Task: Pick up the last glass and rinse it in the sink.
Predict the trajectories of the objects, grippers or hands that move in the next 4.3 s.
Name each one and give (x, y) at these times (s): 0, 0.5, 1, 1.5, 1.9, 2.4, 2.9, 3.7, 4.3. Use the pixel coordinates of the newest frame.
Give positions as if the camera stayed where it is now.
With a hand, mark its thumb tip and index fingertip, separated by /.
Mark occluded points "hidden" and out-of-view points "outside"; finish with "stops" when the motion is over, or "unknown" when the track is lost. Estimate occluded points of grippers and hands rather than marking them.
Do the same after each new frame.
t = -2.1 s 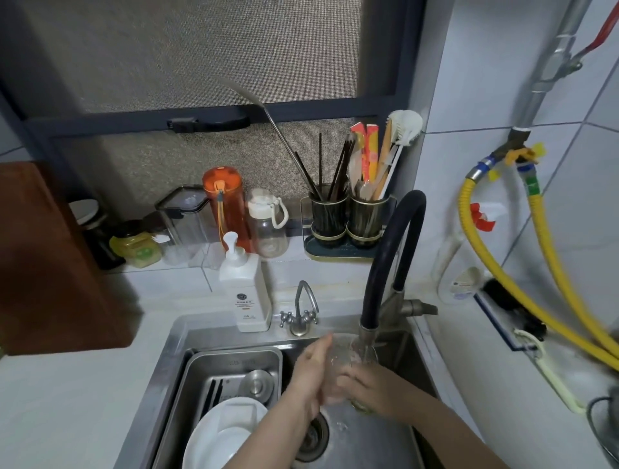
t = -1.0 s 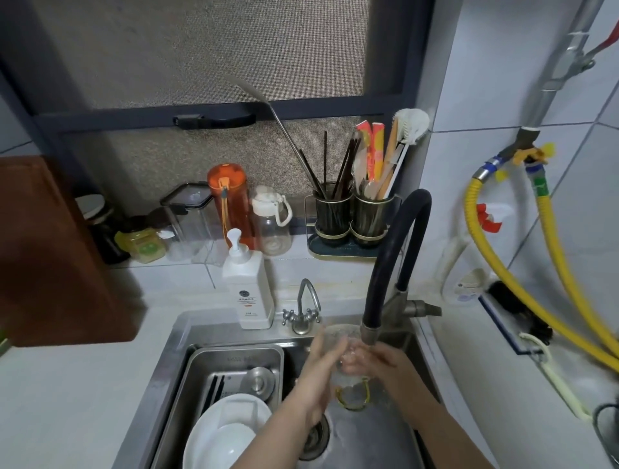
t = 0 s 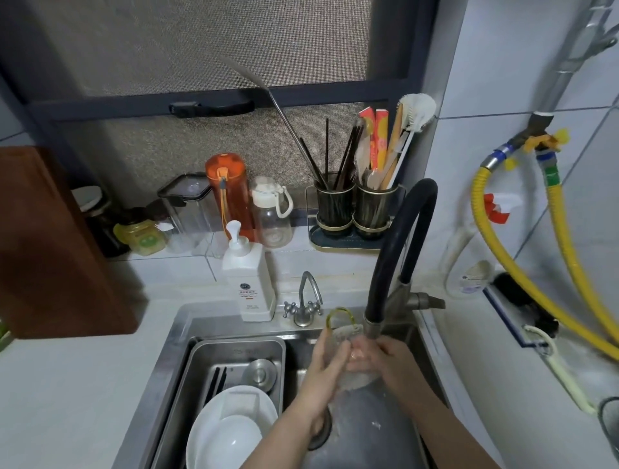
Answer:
clear glass cup with yellow handle: (352, 356) (353, 359) (351, 353) (347, 355) (340, 358) (365, 365) (368, 376) (369, 360) (360, 370)
left hand: (354, 341)/(337, 324) (344, 339)/(345, 335) (338, 327)/(342, 325) (341, 324)/(340, 327) (350, 350)/(333, 331) (389, 352)/(369, 326) (372, 336)/(376, 338) (359, 328)/(363, 334) (361, 347)/(348, 346)
right hand: (356, 339)/(345, 345) (339, 364)/(324, 343) (332, 368)/(333, 381) (350, 373)/(341, 357) (359, 346)/(345, 346) (368, 355)/(364, 343) (368, 361)/(363, 343) (362, 369)/(368, 337) (360, 381)/(362, 342)

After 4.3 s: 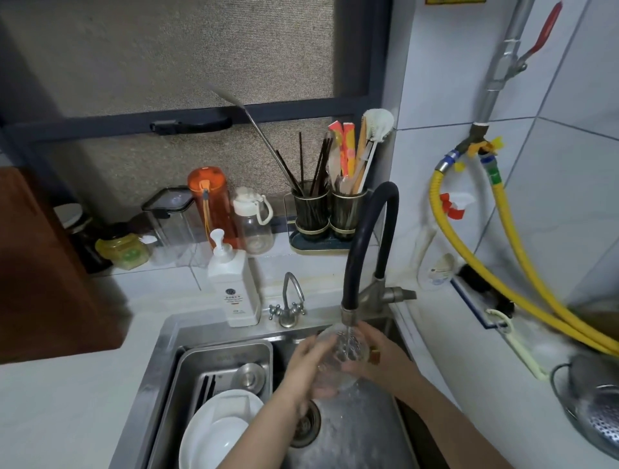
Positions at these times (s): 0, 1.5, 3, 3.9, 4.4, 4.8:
clear glass cup with yellow handle: (341, 356) (351, 355) (331, 430) (327, 430) (342, 428) (275, 429)
left hand: (341, 334)/(330, 337) (344, 330)/(347, 340) (313, 429)/(311, 404) (324, 405)/(310, 403) (325, 435)/(313, 413) (257, 441)/(247, 412)
right hand: (341, 365)/(342, 330) (398, 307)/(394, 296) (357, 428)/(362, 422) (337, 448)/(342, 408) (358, 429)/(359, 409) (290, 427)/(290, 422)

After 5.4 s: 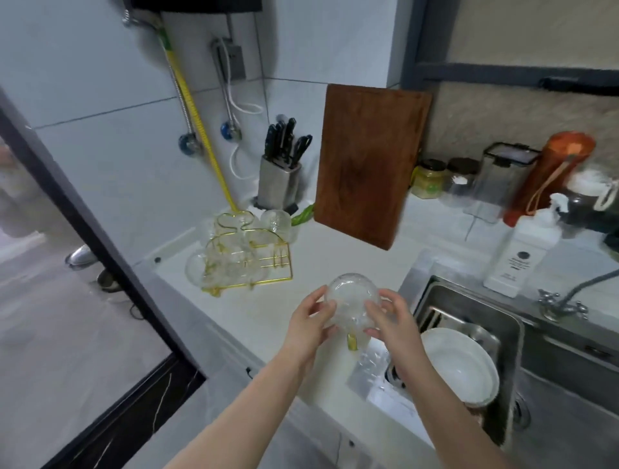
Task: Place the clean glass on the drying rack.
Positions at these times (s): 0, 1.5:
clear glass cup with yellow handle: (352, 303) (273, 258)
left hand: (336, 302)/(334, 289) (264, 265)/(262, 267)
right hand: (365, 300)/(372, 291) (283, 253)/(284, 245)

